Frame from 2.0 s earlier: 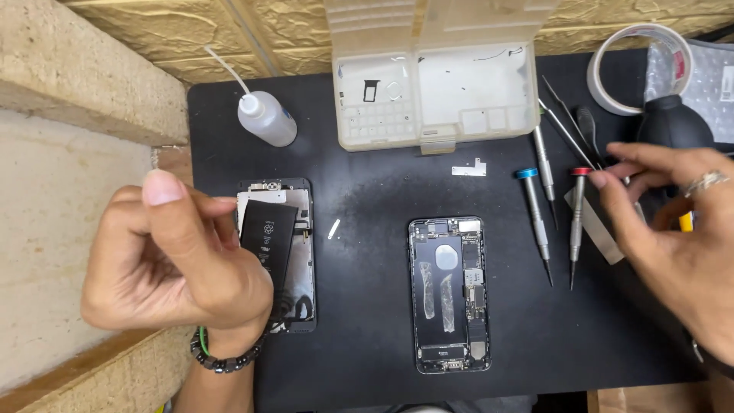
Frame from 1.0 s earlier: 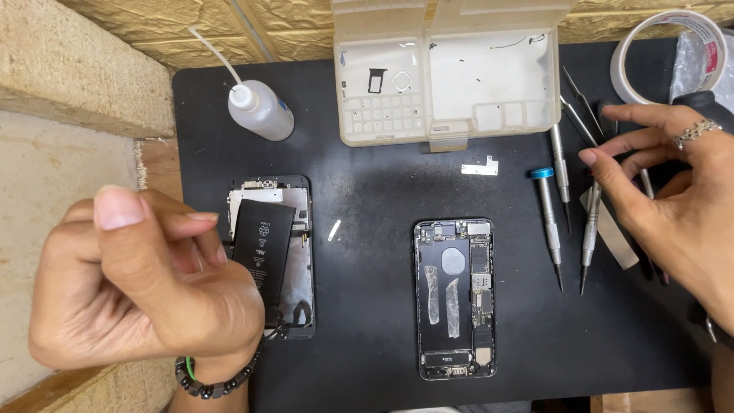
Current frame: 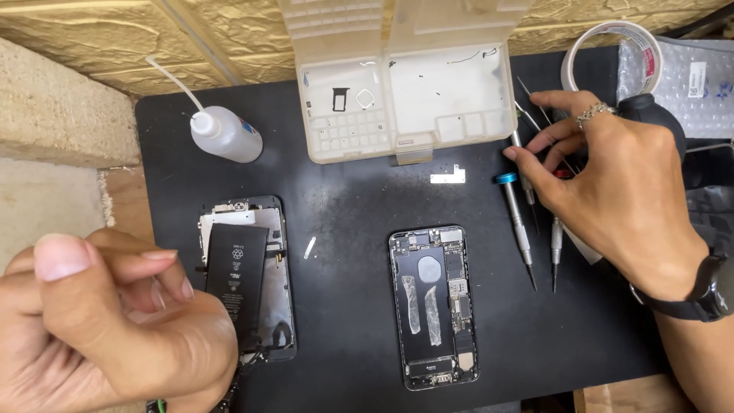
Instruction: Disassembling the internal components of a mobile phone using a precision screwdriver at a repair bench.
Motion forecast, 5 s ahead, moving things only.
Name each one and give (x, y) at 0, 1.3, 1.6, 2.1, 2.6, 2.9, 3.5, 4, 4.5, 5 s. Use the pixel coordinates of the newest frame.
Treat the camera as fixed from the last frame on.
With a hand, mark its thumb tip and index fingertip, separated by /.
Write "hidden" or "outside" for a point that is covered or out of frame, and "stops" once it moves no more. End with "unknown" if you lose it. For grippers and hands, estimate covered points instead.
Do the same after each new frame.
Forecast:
green-capped precision screwdriver: (524, 178) (572, 224) (573, 222) (575, 219) (572, 221) (563, 228) (484, 211) (447, 225) (465, 222) (460, 229)
left hand: (70, 225)/(154, 274) (417, 255)/(389, 258) (357, 256)/(389, 254) (375, 247)/(389, 252) (362, 239)/(392, 269) (399, 219)/(386, 226) (237, 208)/(264, 217) (211, 196)/(246, 210) stops
right hand: (520, 155)/(534, 101) (571, 220)/(640, 214) (560, 217)/(639, 211) (561, 214)/(643, 202) (558, 218)/(640, 213) (542, 228)/(620, 224) (454, 215)/(539, 186) (422, 232)/(483, 206) (440, 230)/(517, 209) (430, 242)/(495, 194)

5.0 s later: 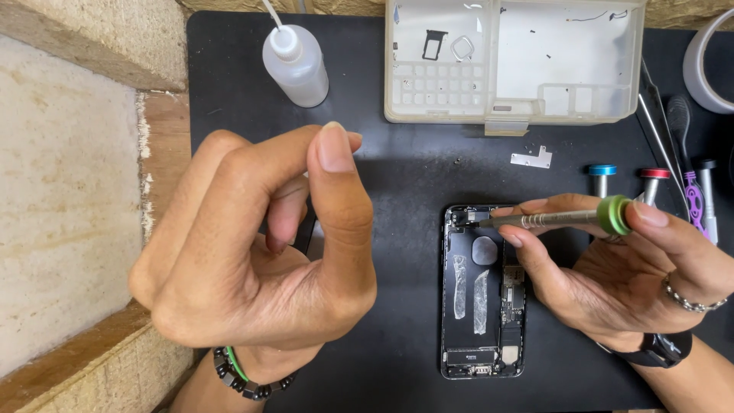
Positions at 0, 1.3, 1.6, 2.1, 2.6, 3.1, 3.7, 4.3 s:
green-capped precision screwdriver: (550, 219) (536, 223) (533, 242) (537, 237) (541, 229) (548, 225) (545, 229) (536, 243)
right hand: (504, 230)/(624, 183) (544, 239)/(525, 219) (488, 251)/(610, 255) (487, 244)/(614, 242) (506, 228)/(624, 222) (508, 231)/(625, 221) (507, 232)/(626, 214) (502, 249)/(607, 246)

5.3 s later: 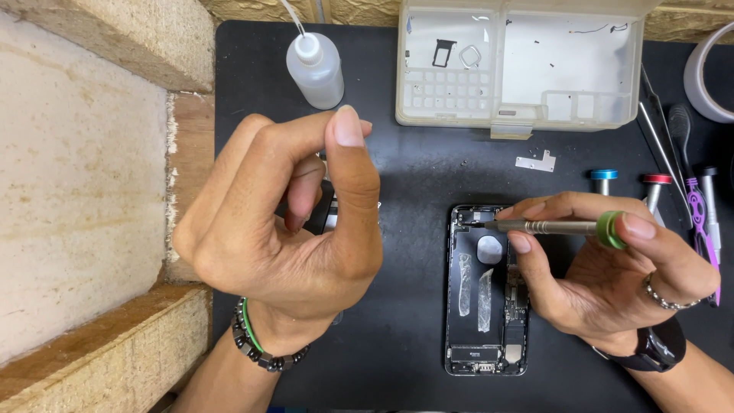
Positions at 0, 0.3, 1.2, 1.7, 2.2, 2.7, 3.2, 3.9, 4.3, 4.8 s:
green-capped precision screwdriver: (550, 227) (553, 227) (541, 153) (536, 155) (556, 149) (607, 145) (642, 164) (636, 177) stops
left hand: (336, 110)/(362, 145) (337, 112)/(360, 142) (400, 211)/(396, 217) (405, 212)/(419, 180) (410, 211)/(424, 169) (405, 201)/(411, 180) (412, 199)/(411, 207) (458, 222)/(441, 208) (479, 225)/(446, 235) (405, 197)/(416, 197)
right hand: (513, 228)/(626, 223) (514, 229)/(624, 226) (535, 154)/(623, 126) (532, 153)/(621, 132) (553, 147)/(652, 128) (612, 140)/(719, 97) (635, 160)/outside (638, 171)/outside (634, 168)/outside (635, 169)/outside

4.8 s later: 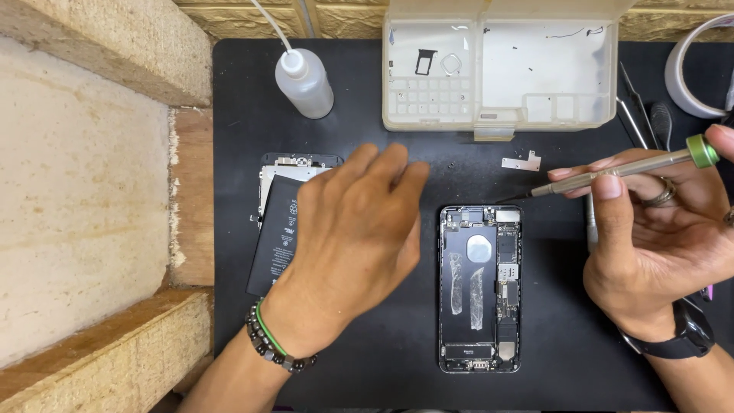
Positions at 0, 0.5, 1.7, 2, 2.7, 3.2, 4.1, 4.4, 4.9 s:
green-capped precision screwdriver: (608, 174) (607, 176) (589, 187) (587, 187) (662, 171) (680, 164) (626, 189) (646, 177) (646, 177)
left hand: (391, 199)/(399, 199) (370, 191)/(385, 214) (322, 263)/(367, 270) (323, 249)/(367, 255) (356, 260)/(385, 280) (340, 149)/(333, 154) (304, 125)/(282, 182) (302, 124)/(281, 178) (292, 120)/(267, 176)
right hand: (609, 166)/(704, 129) (606, 169)/(697, 125) (600, 166)/(593, 185) (598, 167)/(590, 188) (641, 157)/(626, 183) (653, 148)/(706, 69) (610, 173)/(612, 124) (611, 176)/(612, 125) (671, 161)/(696, 113)

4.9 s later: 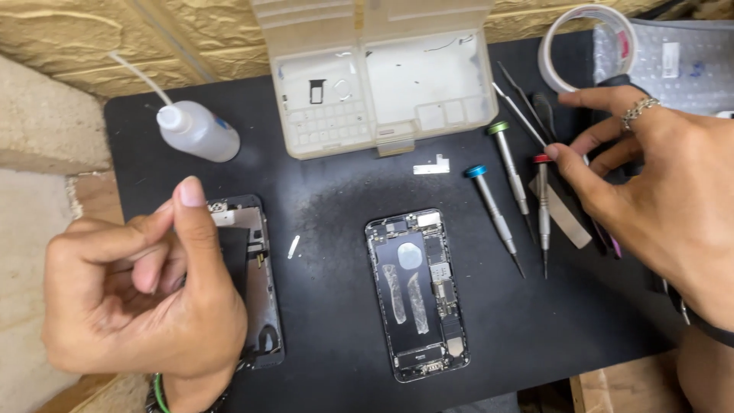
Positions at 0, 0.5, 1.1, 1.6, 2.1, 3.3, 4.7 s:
red-capped precision screwdriver: (544, 213) (544, 213) (544, 213) (544, 213) (544, 213) (569, 155) (442, 198)
blue-capped precision screwdriver: (497, 219) (487, 218) (512, 183) (499, 160) stops
left hand: (184, 176)/(167, 237) (182, 177)/(171, 238) (182, 179)/(172, 243) (182, 179)/(173, 238) (170, 186)/(164, 236) outside/(404, 402) (388, 328)/(384, 314)
right hand: (556, 146)/(565, 101) (485, 231)/(506, 231) (508, 191)/(523, 199) (542, 182)/(563, 186) (545, 225)/(563, 164) (551, 159)/(570, 151) (424, 202)/(479, 162)

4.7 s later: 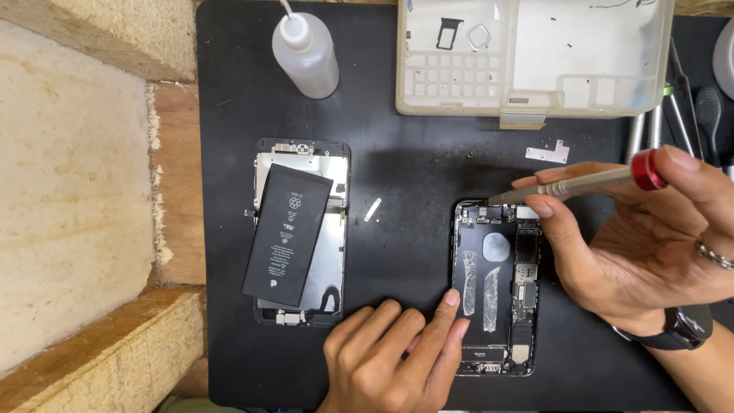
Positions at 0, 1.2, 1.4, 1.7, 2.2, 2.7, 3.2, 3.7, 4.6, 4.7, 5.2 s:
red-capped precision screwdriver: (579, 185) (570, 197) (569, 194) (570, 194) (569, 195) (539, 220) (532, 224) (549, 202) (550, 207) (557, 201) (552, 209)
right hand: (533, 185)/(654, 150) (526, 194)/(692, 201) (527, 199)/(658, 179) (529, 195)/(684, 206) (530, 197)/(691, 220) (504, 238)/(579, 205) (506, 234)/(568, 214) (524, 208)/(514, 193) (502, 208)/(615, 185) (523, 204)/(571, 187) (513, 216)/(610, 188)

